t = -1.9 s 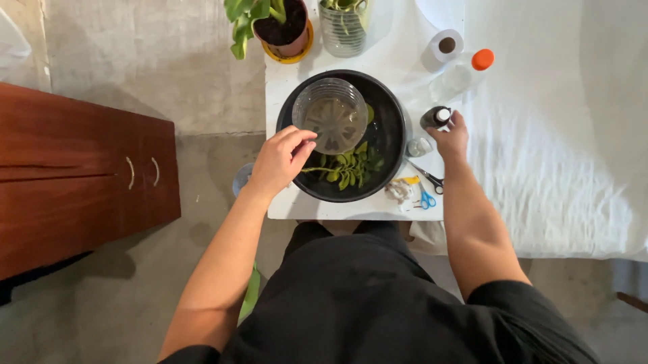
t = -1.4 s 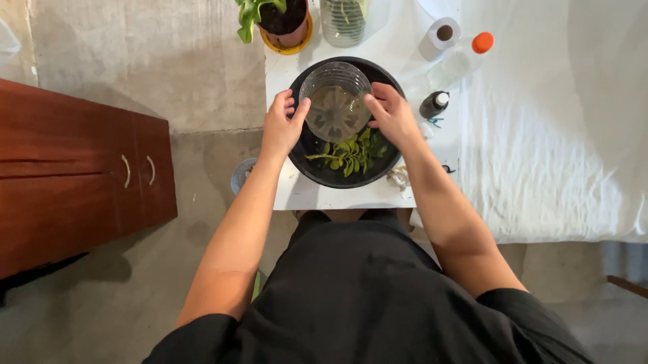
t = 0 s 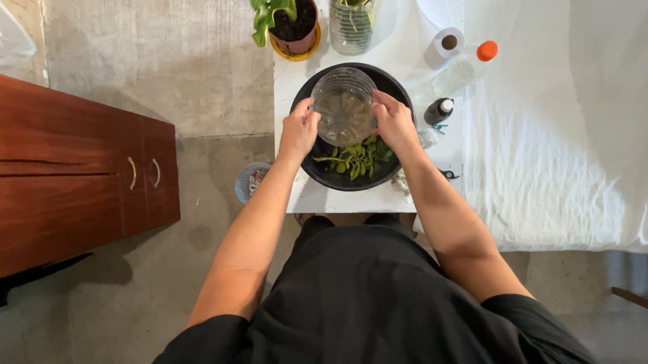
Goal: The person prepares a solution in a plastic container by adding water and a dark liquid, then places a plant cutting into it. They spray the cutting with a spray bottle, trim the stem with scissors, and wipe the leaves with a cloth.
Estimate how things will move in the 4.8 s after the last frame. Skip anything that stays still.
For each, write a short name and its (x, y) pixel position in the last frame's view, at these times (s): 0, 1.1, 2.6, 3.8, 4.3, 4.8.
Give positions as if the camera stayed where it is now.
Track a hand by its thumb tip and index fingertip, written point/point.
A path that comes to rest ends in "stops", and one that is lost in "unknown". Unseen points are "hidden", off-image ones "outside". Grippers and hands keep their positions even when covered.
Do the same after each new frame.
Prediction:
left hand: (316, 113)/(314, 102) (314, 111)/(312, 99) (328, 159)/(327, 147) (325, 158)/(325, 162) (320, 164)/(320, 163) (318, 165)/(322, 161)
right hand: (374, 105)/(370, 90) (373, 100)/(368, 86) (385, 108)/(384, 99) (379, 113)/(382, 102) (403, 132)/(398, 123) (385, 153)/(377, 145)

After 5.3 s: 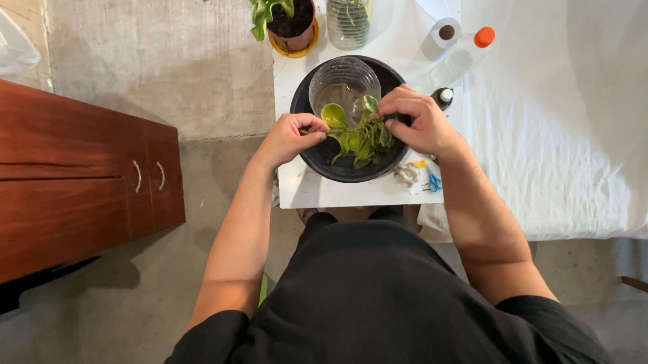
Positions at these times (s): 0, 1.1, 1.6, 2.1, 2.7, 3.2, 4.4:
small leafy plant cutting: (352, 130) (344, 87) (344, 95) (340, 103) stops
left hand: (325, 138)/(326, 135) (324, 99)/(319, 79) (317, 114)/(311, 105) stops
right hand: (385, 121)/(378, 116) (370, 80)/(356, 74) (362, 93)/(351, 83) (356, 99)/(349, 95) (354, 90)/(352, 96) stops

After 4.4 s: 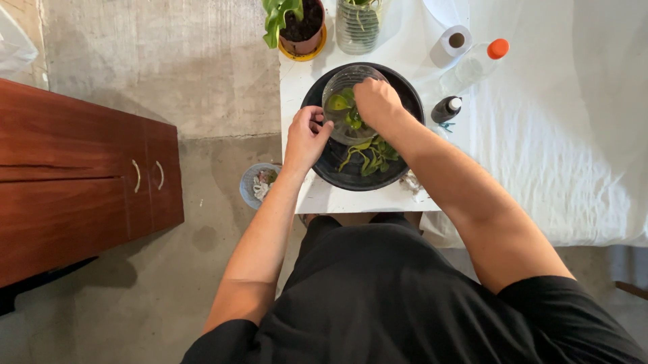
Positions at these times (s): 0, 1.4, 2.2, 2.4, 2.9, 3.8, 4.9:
small leafy plant cutting: (348, 109) (366, 118) stops
left hand: (330, 125)/(320, 113) (332, 126)/(321, 113) (330, 126)/(324, 113) (333, 125)/(325, 112) (330, 126)/(323, 112) (334, 121)/(323, 111) (319, 110)/(323, 125)
right hand: (366, 94)/(366, 102) (373, 87)/(368, 90) (408, 117)/(406, 111) (402, 118)/(398, 113) (384, 109)/(381, 106) (379, 155)/(387, 132) (369, 152)/(374, 142)

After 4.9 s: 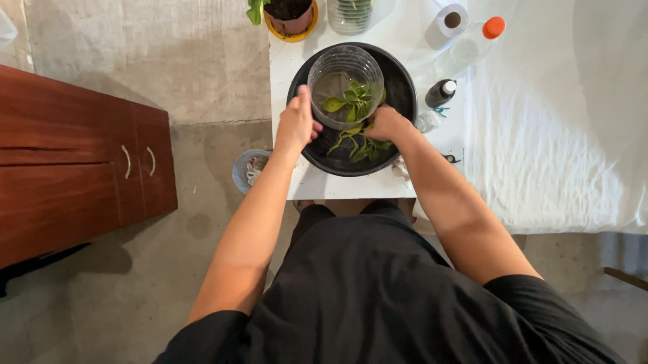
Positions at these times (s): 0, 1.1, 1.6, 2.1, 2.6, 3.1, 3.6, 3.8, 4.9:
long-stemmed leafy plant cutting: (361, 142) (365, 144) (371, 144) (377, 150) (371, 120) (363, 116) (368, 108) (369, 116) (351, 115)
small clear spray bottle with white nozzle: (427, 121) (427, 121) (427, 121) (427, 121) (427, 121) (427, 121) (427, 122) (429, 123) (366, 174)
left hand: (304, 88)/(309, 105) (335, 137)/(336, 141) (339, 156)/(338, 153) (347, 152)/(346, 146) (343, 141)/(345, 135) (337, 139)/(341, 132) (342, 133)/(349, 130) (339, 136)/(347, 135) (326, 125)/(331, 127)
right hand: (360, 134)/(366, 124) (353, 125)/(366, 129) (364, 126)/(372, 126) (380, 137)/(380, 128) (381, 119)/(383, 86) (445, 131)/(446, 128) (423, 125)/(432, 112) (427, 125)/(435, 117) (355, 169)/(361, 164)

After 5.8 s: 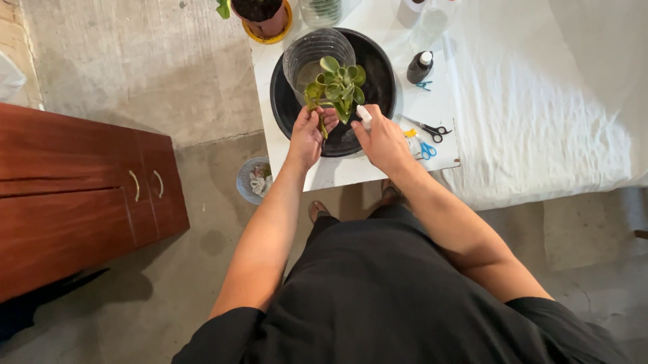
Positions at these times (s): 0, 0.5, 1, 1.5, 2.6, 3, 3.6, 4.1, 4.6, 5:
small clear spray bottle with white nozzle: (367, 122) (376, 117) (377, 117) (375, 112) (364, 114) (358, 115) (372, 107) (370, 110) (360, 114) (361, 118)
right hand: (353, 123)/(362, 115) (363, 120)/(374, 111) (362, 118)/(373, 111) (359, 114)/(370, 108) (347, 115)/(360, 109) (343, 113)/(353, 113) (356, 100)/(367, 106) (356, 107)/(371, 110) (345, 114)/(358, 112) (345, 119)/(358, 113)

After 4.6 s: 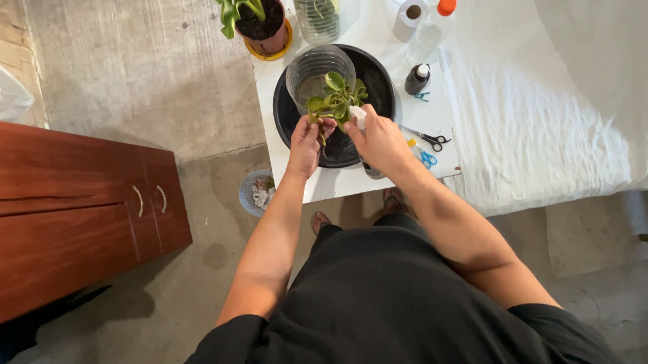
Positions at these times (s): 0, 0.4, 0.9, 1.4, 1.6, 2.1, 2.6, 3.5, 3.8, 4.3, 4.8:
long-stemmed leafy plant cutting: (337, 99) (337, 97) (346, 94) (348, 99) (351, 95) (352, 82) (377, 118) (357, 123) (362, 134) (355, 132) (356, 129)
small clear spray bottle with white nozzle: (361, 125) (363, 129) (349, 133) (345, 136) (348, 138) (361, 134) (386, 143) (388, 143) (390, 138) (385, 145) (373, 145)
left hand: (314, 122)/(321, 119) (315, 121)/(321, 120) (326, 121)/(330, 119) (333, 123)/(333, 114) (332, 119)/(333, 112) (329, 109)/(333, 106) (353, 128)/(357, 123) (344, 144)/(346, 143) (351, 154)/(345, 159) (346, 158)/(341, 161) (347, 158)/(341, 164)
right hand: (346, 125)/(359, 123) (347, 131)/(359, 124) (334, 135)/(343, 130) (331, 137)/(343, 130) (332, 142)/(344, 129) (347, 140)/(357, 127) (374, 150)/(380, 136) (375, 144)/(388, 143) (377, 139)/(388, 138) (375, 146)/(387, 144) (363, 151)/(376, 144)

